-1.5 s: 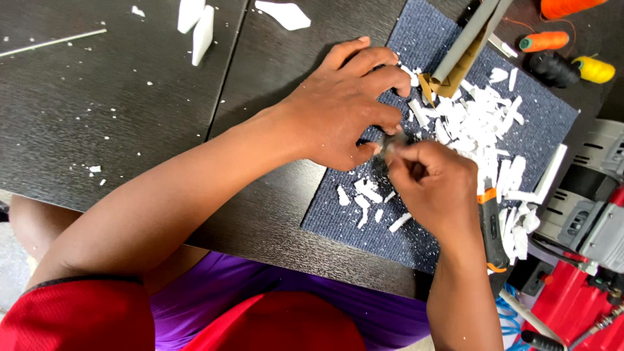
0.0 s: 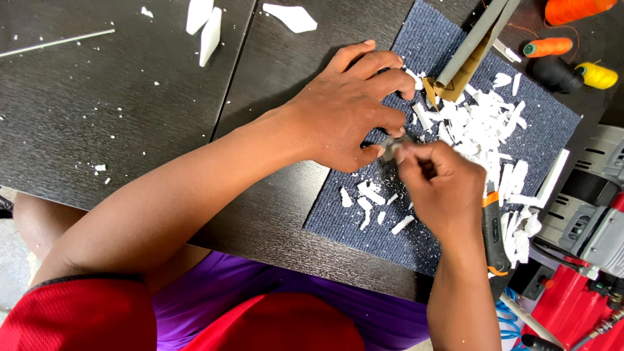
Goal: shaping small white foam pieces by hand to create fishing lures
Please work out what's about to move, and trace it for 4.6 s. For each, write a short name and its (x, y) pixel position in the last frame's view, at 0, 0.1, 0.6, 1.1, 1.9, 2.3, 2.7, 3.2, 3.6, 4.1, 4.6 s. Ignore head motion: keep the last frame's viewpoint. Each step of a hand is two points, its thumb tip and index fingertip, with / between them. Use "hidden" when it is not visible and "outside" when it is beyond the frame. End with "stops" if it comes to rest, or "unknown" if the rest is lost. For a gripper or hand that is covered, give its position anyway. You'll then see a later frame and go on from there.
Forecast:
right hand: (401, 152)/(401, 152) (405, 148)/(408, 152) (413, 145)/(414, 144) (407, 150)/(408, 148) (400, 152)/(402, 155) (402, 153)/(403, 157) (402, 156)/(401, 160) (400, 155)/(402, 157) (398, 156)/(398, 161) (399, 157)/(398, 162) (409, 149)/(410, 153)

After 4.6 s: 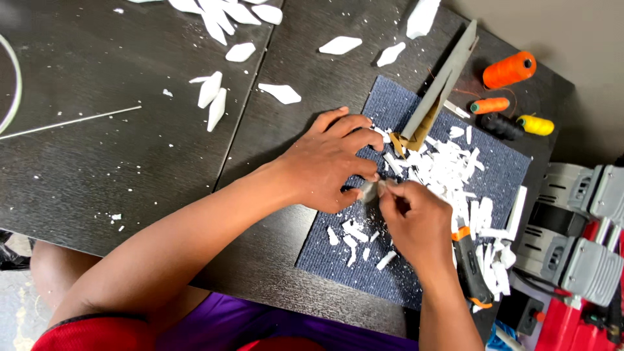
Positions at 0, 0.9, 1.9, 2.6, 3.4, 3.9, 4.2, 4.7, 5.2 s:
small white foam lure piece: (382, 183) hidden (390, 199) (423, 187) (433, 190) (431, 190) (428, 191) (422, 190) (378, 186)
right hand: (386, 192)/(387, 194) (378, 199)/(378, 199) (398, 202)/(385, 184) (425, 199)/(430, 171) (442, 193)/(436, 177) (442, 191)/(436, 179) (429, 199)/(435, 179) (425, 196)/(423, 178) (381, 192)/(382, 180)

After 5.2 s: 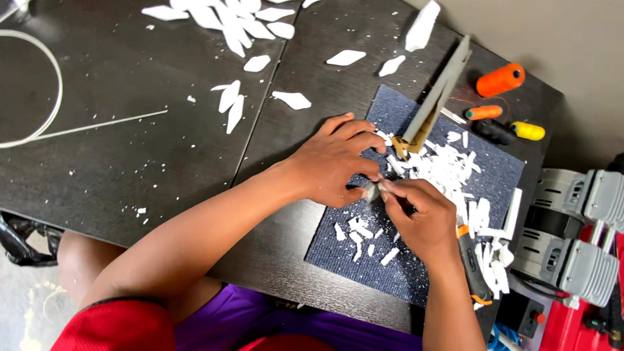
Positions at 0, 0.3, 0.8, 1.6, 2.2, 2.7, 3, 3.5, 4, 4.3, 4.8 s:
small white foam lure piece: (381, 186) (379, 186) hidden hidden hidden hidden hidden hidden hidden (389, 179) (394, 187)
right hand: (383, 191)/(385, 181) (382, 193)/(382, 189) (388, 193)/(384, 191) (387, 193)/(384, 190) (376, 201)/(376, 199) (375, 204)/(372, 204) (381, 200)/(376, 201) (387, 195)/(383, 195) (383, 196)/(381, 197) (394, 185)/(393, 177) (407, 182)/(395, 175)

